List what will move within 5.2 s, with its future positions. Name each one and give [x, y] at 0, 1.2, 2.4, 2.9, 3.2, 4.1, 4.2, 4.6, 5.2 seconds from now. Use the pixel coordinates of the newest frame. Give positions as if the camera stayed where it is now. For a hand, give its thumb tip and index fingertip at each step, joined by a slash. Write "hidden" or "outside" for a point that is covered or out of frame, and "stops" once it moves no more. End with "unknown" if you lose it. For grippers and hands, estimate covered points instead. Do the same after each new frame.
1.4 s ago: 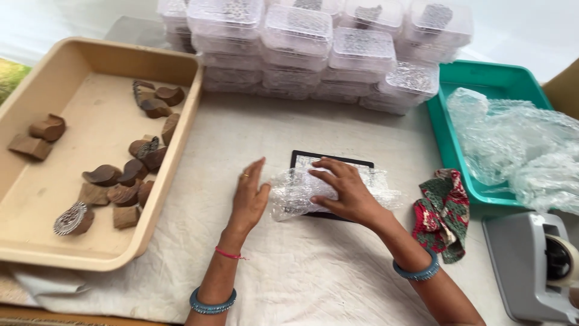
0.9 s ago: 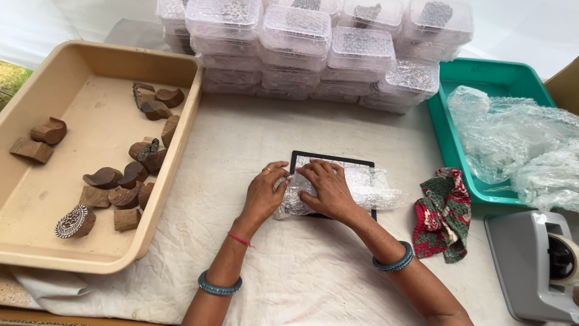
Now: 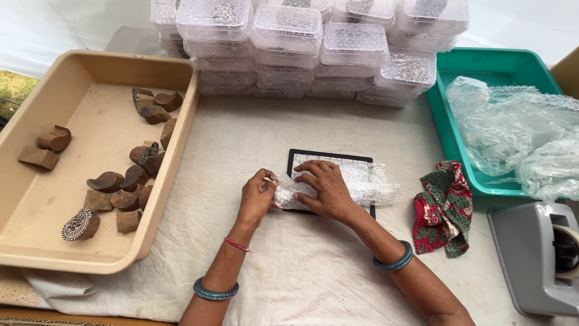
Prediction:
left hand: [277, 181]/[276, 179] [284, 176]/[284, 171] [291, 176]/[293, 168] [320, 202]/[307, 176] [317, 201]/[311, 177] [320, 190]/[318, 183] [320, 190]/[317, 182] [313, 191]/[313, 179] [319, 196]/[312, 182]
right hand: [294, 197]/[297, 182] [306, 191]/[307, 170] [316, 188]/[316, 181] [328, 176]/[324, 167] [326, 181]/[329, 180] [339, 189]/[331, 170] [329, 202]/[321, 180] [327, 205]/[321, 185] [336, 207]/[326, 190]

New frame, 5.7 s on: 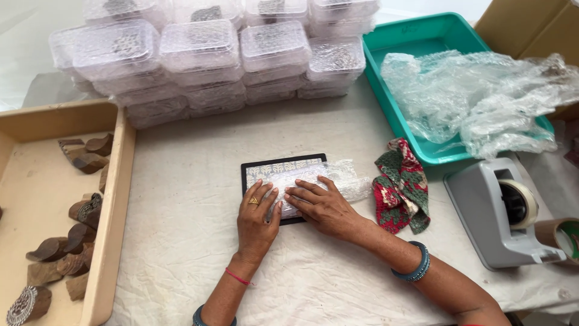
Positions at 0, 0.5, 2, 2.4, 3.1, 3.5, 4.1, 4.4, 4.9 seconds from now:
bubble-wrapped plastic box: [291, 192] [297, 179] [290, 181] [287, 180] [291, 177] [289, 192] [292, 188] stops
strip of clear tape: hidden hidden [572, 253] [548, 263] [381, 216] [283, 188] [283, 181] [286, 182] [292, 180]
left hand: [279, 203]/[278, 190] [277, 199]/[278, 185] [270, 197]/[268, 187] [270, 195]/[268, 184] [275, 186]/[272, 175] [278, 197]/[276, 183] [283, 195]/[279, 182] [283, 195]/[280, 176] [284, 196]/[284, 183]
right hand: [300, 213]/[287, 196] [349, 237]/[343, 226] outside/[572, 260] [552, 268]/[541, 272] [428, 241]/[429, 239] [282, 184]/[292, 184] [283, 180]/[299, 177] [285, 182]/[299, 176] [294, 182]/[312, 165]

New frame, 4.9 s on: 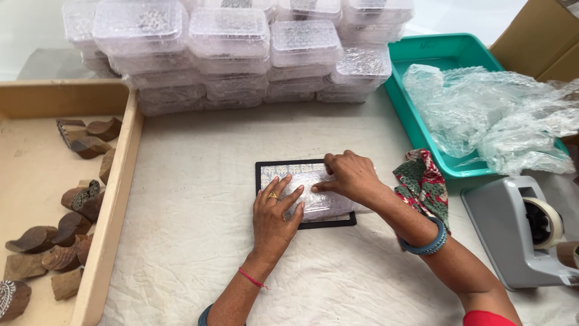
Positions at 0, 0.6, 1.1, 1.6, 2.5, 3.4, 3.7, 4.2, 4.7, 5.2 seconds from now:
bubble-wrapped plastic box: [316, 195] [326, 195] [331, 196] [330, 195] [325, 195] [323, 194] [323, 193] [322, 193] [321, 198] [314, 196]
left hand: [303, 205]/[304, 191] [310, 203]/[303, 178] [355, 201]/[345, 169] [356, 200]/[350, 177] [355, 200]/[350, 179] [359, 203]/[346, 162] [359, 209]/[352, 155] [346, 195]/[340, 196] [338, 191]/[342, 165] [351, 235]/[345, 202]
right hand: [315, 191]/[333, 174] [405, 184]/[408, 179] [358, 177]/[354, 156] [374, 190]/[369, 179] [360, 195]/[363, 178] [363, 178]/[355, 174] [372, 185]/[359, 174] [381, 176]/[373, 167] [351, 192]/[346, 178] [346, 193]/[341, 179]

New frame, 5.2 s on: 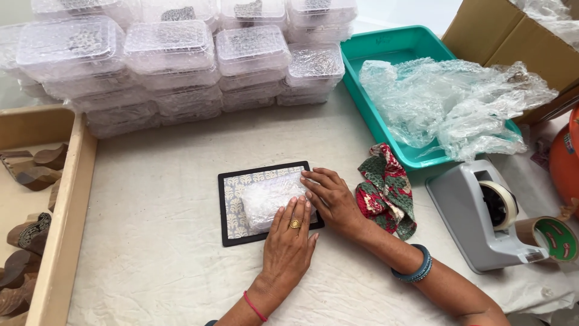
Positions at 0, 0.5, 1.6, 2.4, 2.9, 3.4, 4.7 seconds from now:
strip of clear tape: hidden hidden hidden hidden hidden [507, 244] [545, 260]
left hand: [316, 234]/[307, 202] [314, 231]/[305, 201] [317, 231]/[302, 199] [319, 225]/[308, 194] [309, 226]/[298, 195] [306, 227]/[298, 196] [305, 223]/[299, 196]
right hand: [308, 193]/[303, 179] [304, 190]/[300, 184] [311, 201]/[300, 189] [314, 198]/[298, 176] [545, 236]/[541, 232] [514, 242]/[507, 243] [548, 266]/[557, 269]

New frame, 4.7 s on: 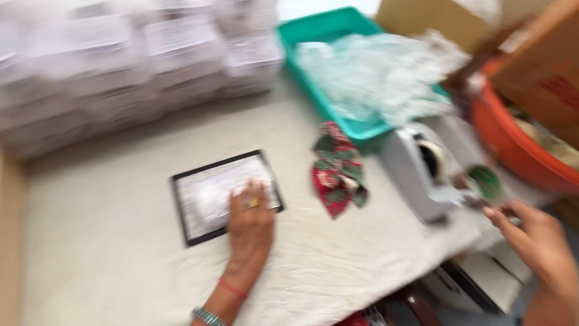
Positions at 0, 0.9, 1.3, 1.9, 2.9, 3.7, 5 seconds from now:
strip of clear tape: [481, 207] [262, 170] [255, 176] [242, 182] hidden hidden hidden
left hand: [269, 208]/[259, 182] [270, 214]/[266, 184] [273, 215]/[266, 184] [272, 215]/[265, 184] [270, 215]/[264, 186] [262, 217]/[249, 188] [254, 218]/[246, 190]
right hand: [484, 211]/[491, 214] [276, 168]/[275, 163] [273, 170]/[272, 163] [259, 173]/[257, 168] [211, 167]/[193, 161] [478, 180]/[480, 174] [470, 222]/[464, 225]

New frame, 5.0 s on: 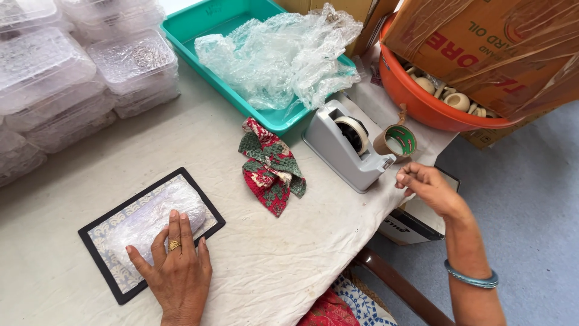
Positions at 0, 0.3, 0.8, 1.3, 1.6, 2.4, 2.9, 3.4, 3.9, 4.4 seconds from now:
strip of clear tape: [396, 179] [405, 171] [234, 202] [180, 194] [177, 195] [174, 198] [168, 201] [166, 206] hidden hidden
left hand: [199, 244]/[180, 219] [199, 245]/[178, 219] [204, 242]/[184, 217] [199, 243]/[184, 216] [202, 244]/[187, 217] [202, 245]/[189, 219] [203, 244]/[189, 220] [205, 243]/[191, 220] [197, 241]/[185, 220] [108, 249]/[87, 242]
right hand: [400, 177]/[396, 180] [403, 175]/[404, 172] [242, 208]/[239, 196] [186, 205]/[194, 202] [182, 204]/[189, 202] [179, 200]/[178, 198] [179, 211]/[180, 204] [173, 217]/[167, 199] [189, 182]/[183, 158] [198, 190]/[202, 179]

